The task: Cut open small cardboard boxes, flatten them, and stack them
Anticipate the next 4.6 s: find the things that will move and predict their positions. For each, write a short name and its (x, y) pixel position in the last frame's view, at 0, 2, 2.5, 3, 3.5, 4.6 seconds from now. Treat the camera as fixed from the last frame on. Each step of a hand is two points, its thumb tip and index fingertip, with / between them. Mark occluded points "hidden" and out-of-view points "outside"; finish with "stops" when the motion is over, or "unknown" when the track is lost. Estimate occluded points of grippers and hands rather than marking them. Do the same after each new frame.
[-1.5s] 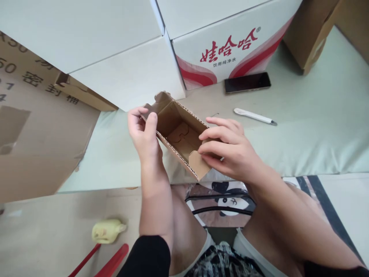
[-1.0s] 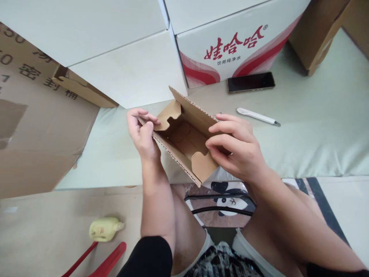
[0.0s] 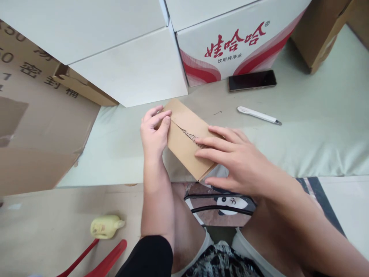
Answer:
small brown cardboard box: (187, 140) (204, 138) (213, 135) (213, 137) (214, 138) (210, 138)
white utility knife: (258, 115) (258, 115) (258, 115) (255, 108) (259, 126) (231, 130)
right hand: (204, 175)/(196, 158) (237, 122)/(236, 107) (253, 111)/(243, 109) (254, 112)/(253, 109) (234, 126)/(247, 118) (211, 135)/(219, 131)

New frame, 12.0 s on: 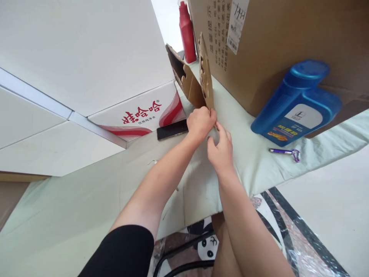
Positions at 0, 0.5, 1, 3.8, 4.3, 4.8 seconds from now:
small brown cardboard box: (206, 77) (190, 80) (194, 79) hidden hidden (177, 115)
left hand: (212, 109)/(210, 119) (205, 100)/(205, 106) (210, 98)/(211, 104) (63, 214)/(95, 215) (62, 211)/(91, 217) (2, 256)/(30, 267)

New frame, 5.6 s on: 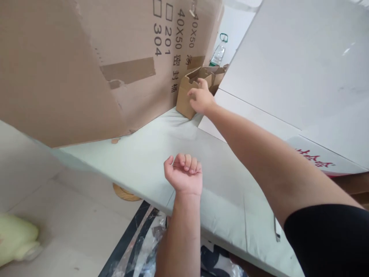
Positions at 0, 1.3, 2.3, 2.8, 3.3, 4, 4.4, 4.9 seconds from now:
small brown cardboard box: (193, 92) outside outside outside outside outside outside outside
left hand: (173, 155)/(180, 168) (281, 178)/(283, 178) (339, 221)/(305, 197) (340, 252)/(310, 204) (312, 204)/(291, 166) (309, 191)/(288, 178) (309, 194)/(287, 179) (304, 193)/(289, 175)
right hand: (194, 103)/(188, 98) outside outside/(359, 233) (347, 238)/(339, 224) (347, 235)/outside (345, 256)/(343, 220) (354, 236)/(313, 204) (347, 230)/(315, 211)

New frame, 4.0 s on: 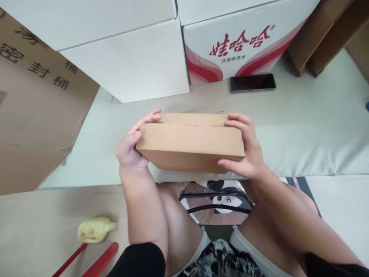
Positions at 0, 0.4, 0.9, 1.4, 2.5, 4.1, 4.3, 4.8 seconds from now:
white utility knife: hidden hidden hidden (222, 134) (302, 111) (263, 129) (255, 128) (243, 134)
small brown cardboard box: (191, 142) (197, 146) (198, 152) (170, 115) (181, 120) (208, 129) (204, 128) (202, 131)
left hand: (140, 131)/(157, 119) (157, 130)/(165, 117) (160, 128)/(164, 112) (124, 119)/(133, 118) (139, 115)/(150, 115) unknown
right hand: (215, 162)/(223, 125) (229, 137)/(223, 118) (230, 133)/(226, 124) (233, 132)/(231, 123) (273, 103)/(270, 106) (238, 137)/(249, 122) (231, 136)/(243, 120) (224, 141)/(232, 125)

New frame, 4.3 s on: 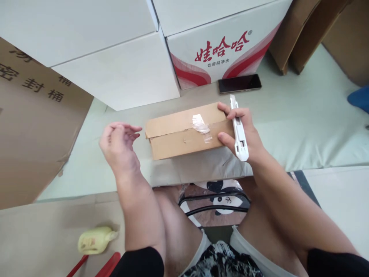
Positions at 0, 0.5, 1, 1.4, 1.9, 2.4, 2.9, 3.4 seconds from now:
white utility knife: (238, 129) (228, 134) (275, 123) (264, 129) (255, 146) (246, 149) (242, 148) (225, 151)
small brown cardboard box: (190, 132) (187, 135) (183, 135) stops
left hand: (126, 127)/(131, 127) (168, 134)/(171, 128) (189, 139)/(190, 131) (192, 141)/(189, 129) (190, 139)/(188, 134) (191, 140)/(189, 130) (191, 139)/(191, 131) (190, 140)/(191, 134)
right hand: (215, 137)/(226, 122) (210, 142)/(216, 127) (264, 108)/(233, 116) (227, 126)/(225, 136) (219, 137)/(220, 139) (215, 145)/(214, 141) (214, 144)/(214, 142) (202, 149)/(200, 146)

